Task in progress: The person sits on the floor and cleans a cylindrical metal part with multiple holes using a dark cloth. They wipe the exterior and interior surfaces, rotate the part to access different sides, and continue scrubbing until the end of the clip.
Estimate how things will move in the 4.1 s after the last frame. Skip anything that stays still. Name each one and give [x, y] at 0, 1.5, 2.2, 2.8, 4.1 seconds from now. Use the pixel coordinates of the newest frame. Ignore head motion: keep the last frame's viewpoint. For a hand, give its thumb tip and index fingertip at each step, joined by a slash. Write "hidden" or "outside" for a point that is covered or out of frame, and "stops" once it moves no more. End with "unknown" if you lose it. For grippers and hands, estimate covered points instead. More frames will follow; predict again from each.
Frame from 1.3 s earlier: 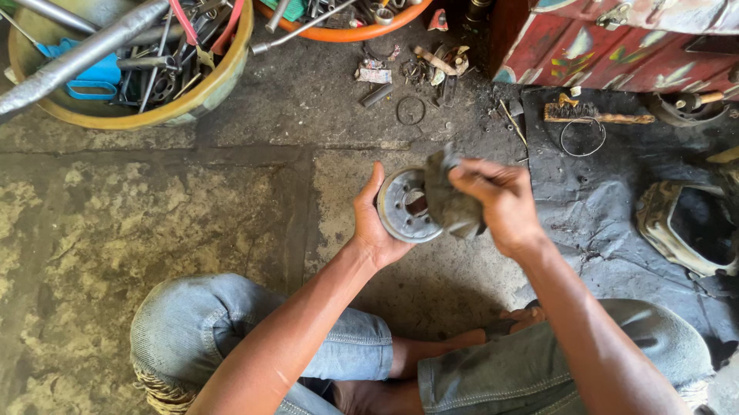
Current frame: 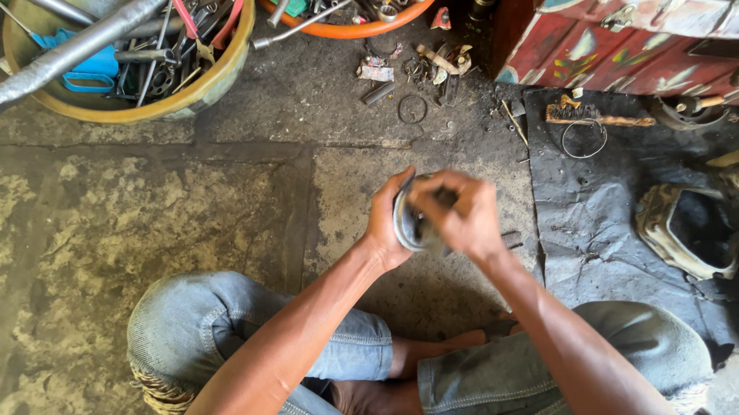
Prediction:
round metal part with holes: [416, 213] [423, 200] [418, 199] [414, 212] [408, 200]
dark cloth rag: [434, 214] [423, 217] [418, 225] [423, 210] [414, 235]
left hand: [405, 174]/[440, 188] [401, 165]/[439, 185] [387, 162]/[435, 184] [393, 155]/[438, 189] [379, 155]/[434, 174]
right hand: [422, 198]/[419, 191] [406, 215]/[403, 204] [398, 219]/[398, 211] [409, 196]/[409, 192] [403, 227]/[392, 227]

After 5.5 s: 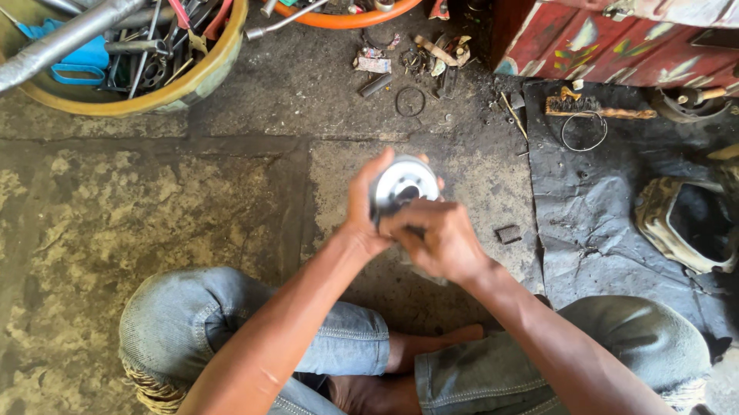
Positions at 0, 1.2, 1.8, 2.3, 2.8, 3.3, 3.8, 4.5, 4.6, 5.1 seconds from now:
round metal part with holes: [405, 194] [374, 177] [395, 216] [415, 209] [410, 209] [410, 213] [406, 217] hidden hidden hidden
dark cloth rag: [411, 233] [454, 168] [396, 190] [431, 217] [423, 224] [429, 217] [424, 232] [411, 238] [398, 237] [407, 231]
left hand: [388, 149]/[426, 162] [346, 136]/[384, 138] [381, 155]/[416, 179] [411, 168]/[440, 178] [405, 167]/[441, 199] [402, 173]/[432, 194] [409, 164]/[437, 202] [397, 175]/[427, 197] [394, 167]/[418, 195] [394, 162]/[418, 193]
right hand: [399, 221]/[388, 224] [466, 166]/[457, 154] [400, 194]/[409, 176] [430, 161]/[440, 169] [437, 159]/[438, 167] [429, 162]/[438, 174] [425, 163]/[439, 173] [413, 191]/[419, 198] [401, 201]/[409, 206] [412, 183]/[414, 194]

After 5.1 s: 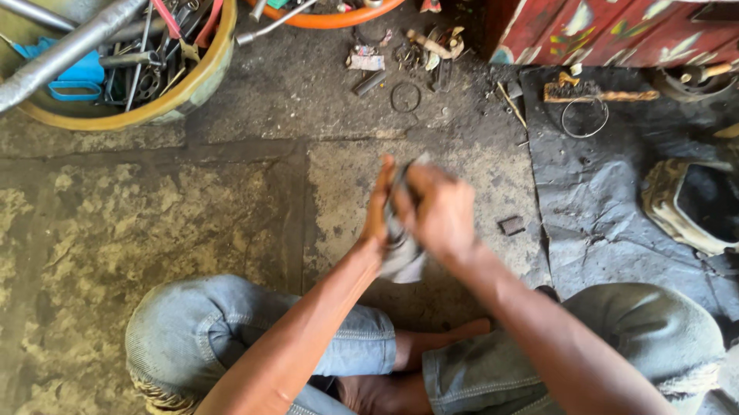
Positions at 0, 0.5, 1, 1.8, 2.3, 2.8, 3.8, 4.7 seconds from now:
round metal part with holes: hidden hidden [378, 183] [392, 207] [402, 201] [387, 195] [378, 196] [379, 194]
dark cloth rag: [402, 231] [393, 237] [385, 209] [390, 229] [395, 233] [392, 223] [402, 230] [384, 209]
left hand: [385, 162]/[411, 191] [380, 155]/[409, 192] [341, 136]/[397, 147] [384, 161]/[407, 190] [387, 168]/[424, 187] [357, 149]/[409, 164] [346, 159]/[388, 155] [347, 169]/[385, 163]
right hand: [403, 182]/[406, 193] [400, 193]/[401, 200] [400, 226]/[398, 221] [384, 213]/[380, 198] [390, 221]/[379, 216] [411, 238]/[383, 240] [395, 197]/[397, 199] [388, 218]/[383, 220]

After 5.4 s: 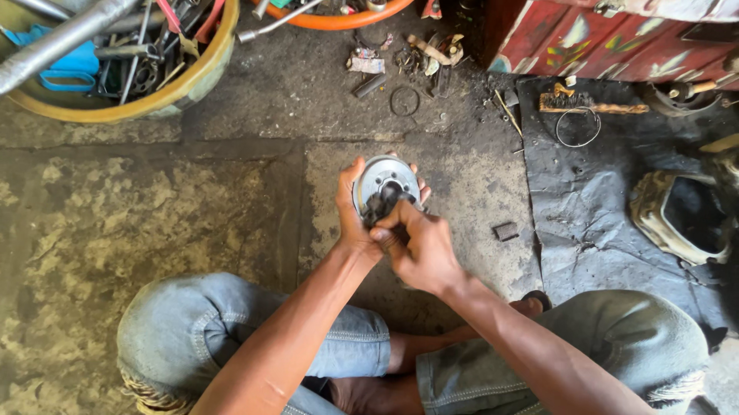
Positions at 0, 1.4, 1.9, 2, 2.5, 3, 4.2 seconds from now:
round metal part with holes: [386, 191] [399, 209] [407, 218] [408, 231] [400, 213] [403, 212] [411, 226]
dark cloth rag: [387, 210] [423, 226] [439, 233] [443, 256] [433, 235] [438, 223] [428, 245]
left hand: [356, 163]/[396, 159] [380, 162]/[419, 177] [406, 168]/[426, 188] [416, 183]/[437, 210] [407, 168]/[420, 185] [405, 168]/[421, 183] [412, 197]/[428, 198]
right hand: [396, 217]/[392, 220] [417, 176]/[428, 173] [430, 192]/[431, 185] [418, 197]/[418, 191] [422, 191]/[430, 187] [431, 175]/[439, 176] [432, 166]/[436, 148]

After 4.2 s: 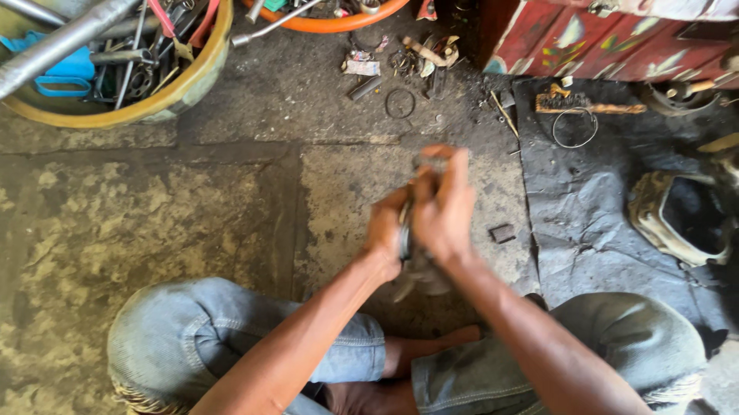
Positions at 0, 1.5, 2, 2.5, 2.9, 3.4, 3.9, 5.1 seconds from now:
round metal part with holes: [406, 228] [419, 194] [402, 204] [380, 192] [399, 211] [407, 221] [420, 226] [407, 213]
dark cloth rag: [423, 248] [435, 198] [470, 180] [456, 212] [433, 252] [435, 246] [453, 256] [442, 217]
left hand: [407, 199]/[424, 201] [408, 182]/[432, 197] [368, 150]/[429, 167] [331, 146]/[401, 148] [378, 164]/[421, 177] [384, 172]/[429, 193] [415, 170]/[439, 195] [401, 163]/[422, 183]
right hand: [426, 169]/[430, 150] [399, 198]/[395, 184] [496, 125]/[505, 104] [473, 145]/[473, 138] [436, 172]/[440, 150] [438, 166]/[445, 151] [447, 156]/[452, 131] [447, 163]/[455, 146]

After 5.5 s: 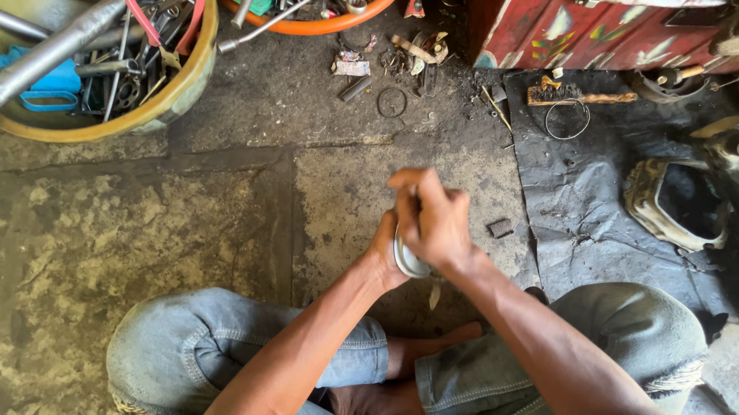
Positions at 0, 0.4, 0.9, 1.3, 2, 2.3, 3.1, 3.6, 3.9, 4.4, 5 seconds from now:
round metal part with holes: [411, 248] [393, 209] [395, 213] [410, 235] [376, 207] [365, 201] [383, 206] [380, 211] [381, 210] [371, 204] [385, 209]
dark cloth rag: [423, 225] [435, 192] [428, 238] [457, 240] [419, 210] [402, 224] [421, 210] [417, 217] [419, 212] [418, 221] [409, 227]
left hand: [412, 198]/[440, 216] [376, 162]/[413, 176] [375, 169]/[413, 179] [401, 183]/[430, 201] [344, 165]/[394, 170] [331, 157]/[387, 160] [352, 161]/[405, 170] [350, 159]/[407, 175] [353, 156]/[410, 173] [330, 151]/[397, 170] [366, 158]/[414, 183]
right hand: [414, 184]/[405, 175] [440, 158]/[445, 142] [438, 163]/[442, 164] [467, 132]/[472, 129] [401, 191]/[404, 163] [394, 212]/[393, 195] [404, 192]/[408, 184] [410, 203]/[409, 193] [410, 197]/[411, 187] [421, 208]/[415, 200] [407, 198]/[407, 188]

